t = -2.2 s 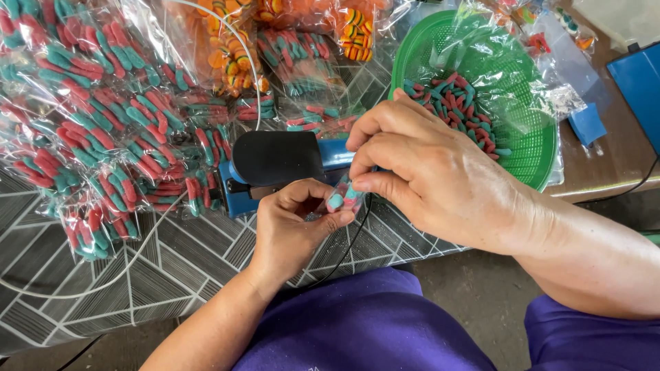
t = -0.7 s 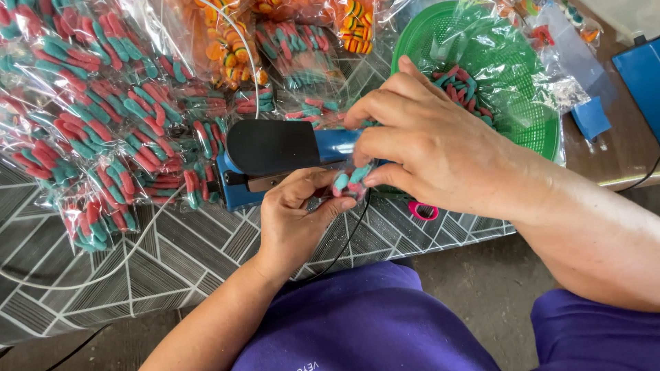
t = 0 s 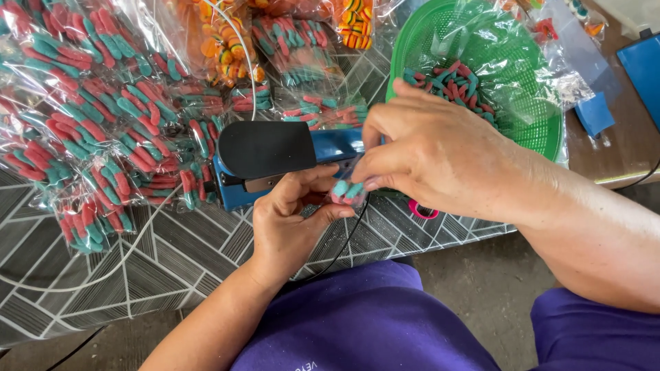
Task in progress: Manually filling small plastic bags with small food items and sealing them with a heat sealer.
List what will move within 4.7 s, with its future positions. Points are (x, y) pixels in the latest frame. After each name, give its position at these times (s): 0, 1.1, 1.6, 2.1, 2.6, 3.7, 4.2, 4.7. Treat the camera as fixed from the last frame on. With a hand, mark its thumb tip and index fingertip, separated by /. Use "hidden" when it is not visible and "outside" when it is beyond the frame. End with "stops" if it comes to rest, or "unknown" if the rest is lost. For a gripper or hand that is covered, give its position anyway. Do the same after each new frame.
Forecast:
clear bag strip of red and blue gummy worms: (345, 192) (339, 191) (335, 198) (328, 204) (314, 217) (304, 212) (313, 208) (312, 207)
left hand: (354, 213)/(334, 170) (352, 210)/(342, 190) (354, 211)/(345, 198) (343, 215)/(334, 198) (323, 230)/(319, 216) (313, 208)/(303, 231) (312, 201)/(306, 220) (312, 201)/(307, 218)
right hand: (367, 180)/(359, 178) (361, 185)/(356, 178) (343, 187)/(339, 182) (346, 204)/(346, 182) (347, 201)/(349, 182) (290, 254)/(290, 179) (291, 107)/(271, 51) (258, 124)/(255, 58)

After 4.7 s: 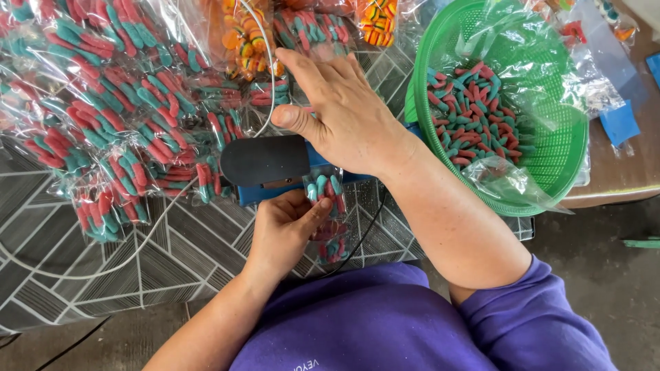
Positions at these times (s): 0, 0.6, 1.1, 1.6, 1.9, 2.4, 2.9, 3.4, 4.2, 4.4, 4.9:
left hand: (327, 199)/(321, 216) (336, 211)/(333, 207) (332, 211)/(332, 204) (329, 211)/(329, 208) (329, 211)/(331, 204) (331, 203)/(330, 205) (343, 203)/(332, 223) (343, 202)/(328, 228) (337, 204)/(332, 214) (344, 203)/(335, 221) (346, 211)/(338, 195)
right hand: (281, 120)/(278, 52) (266, 124)/(275, 69) (267, 116)/(276, 83) (267, 114)/(281, 88) (270, 112)/(282, 90) (343, 96)/(336, 63) (363, 188)/(347, 156) (356, 184)/(333, 166) (346, 181)/(327, 177) (366, 179)/(343, 171) (417, 212)/(413, 211)

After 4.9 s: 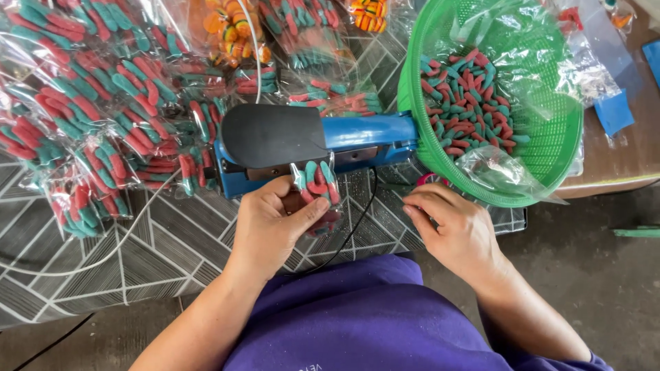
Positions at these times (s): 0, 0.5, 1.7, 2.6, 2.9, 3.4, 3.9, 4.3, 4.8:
clear bag strip of red and blue gummy worms: (317, 190) (292, 197) (353, 214) (355, 213) (361, 215) (311, 215) (107, 39) (157, 61) hidden
pink-handled scissors: (423, 183) (424, 192) (395, 267) (386, 261) (380, 259) (403, 230) (406, 191) stops
left hand: (333, 201)/(326, 185) (300, 234)/(262, 173) (346, 265)/(370, 210) (347, 261)/(373, 209) (352, 264)/(378, 212) (309, 258)/(321, 208) (113, 38)/outside (127, 79)/(140, 72) (219, 177)/(210, 162)
right hand: (408, 202)/(404, 200) (446, 207)/(431, 181) (395, 292)/(381, 259) (382, 287)/(372, 255) (377, 287)/(382, 259) (407, 232)/(385, 212) (411, 204)/(416, 197) (435, 211)/(415, 205) (386, 238)/(393, 229)

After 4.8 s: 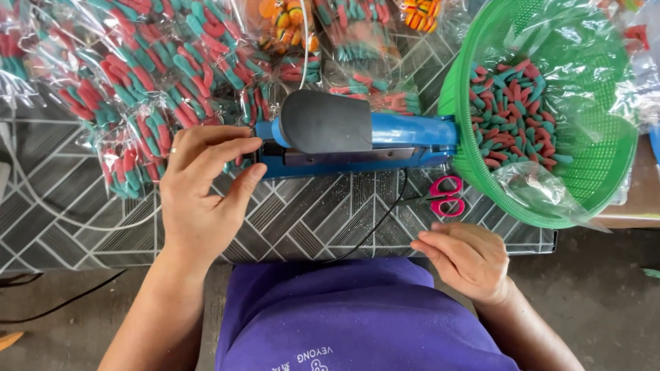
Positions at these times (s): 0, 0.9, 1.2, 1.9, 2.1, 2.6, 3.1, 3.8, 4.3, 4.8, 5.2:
small clear bag of red and blue gummy worms: hidden hidden hidden hidden hidden hidden (351, 22) outside (356, 307) (308, 205) (294, 171)
left hand: (263, 161)/(257, 146) (232, 155)/(242, 152) (240, 151)/(242, 151) (343, 284)/(333, 272) (367, 271)/(398, 259) (317, 220)/(322, 215) (338, 214)/(341, 202) (336, 217)/(339, 208) (352, 315)/(369, 310) (318, 229)/(319, 196) (302, 182)/(279, 154)
right hand: (411, 242)/(421, 234) (397, 235)/(394, 231) (396, 236)/(392, 230) (426, 260)/(369, 238) (486, 240)/(366, 224) (486, 69)/(465, 48) (344, 50)/(380, 39) outside (385, 299)/(376, 311) (449, 151)/(452, 135) (416, 127)/(404, 93)

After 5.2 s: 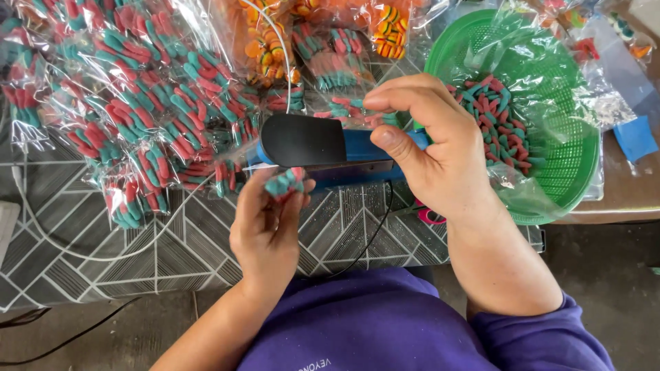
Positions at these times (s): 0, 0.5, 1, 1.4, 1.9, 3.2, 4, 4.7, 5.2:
small clear bag of red and blue gummy worms: (284, 183) (335, 183) (332, 186) stops
blue heat sealer with black-handled lever: (340, 153) (340, 153) (331, 159) (331, 162) (330, 165) (329, 161) (337, 157) stops
left hand: (292, 194)/(269, 169) (334, 195)/(332, 185) (333, 198)/(330, 199) (337, 201)/(331, 199) (335, 200)/(337, 205) stops
right hand: (381, 130)/(371, 104) (392, 109)/(371, 91) (326, 100)/(324, 74) (311, 108)/(318, 77) (303, 111)/(310, 85) (306, 101)/(316, 104) (372, 188)/(351, 160) (362, 181)/(346, 177) (360, 183)/(330, 173)

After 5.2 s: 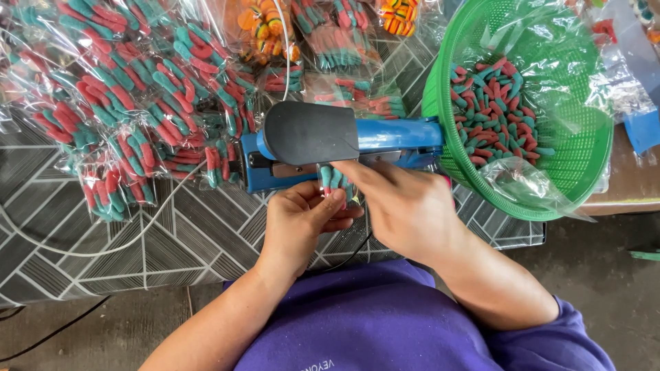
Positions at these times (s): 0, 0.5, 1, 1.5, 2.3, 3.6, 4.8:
small clear bag of red and blue gummy worms: (334, 179) (340, 186) (338, 186) (339, 186) (338, 186) (342, 201) (333, 215)
left hand: (342, 190)/(342, 193) (342, 204)/(342, 203) (341, 203)/(339, 206) (343, 204)/(343, 202) (342, 203)/(341, 201) (350, 220)/(345, 208) (329, 170)/(330, 168)
right hand: (369, 176)/(337, 164) (365, 72)/(344, 30) (312, 94)/(314, 50) (307, 96)/(307, 60) (329, 82)/(325, 51) (352, 198)/(347, 189) (335, 217)/(332, 205)

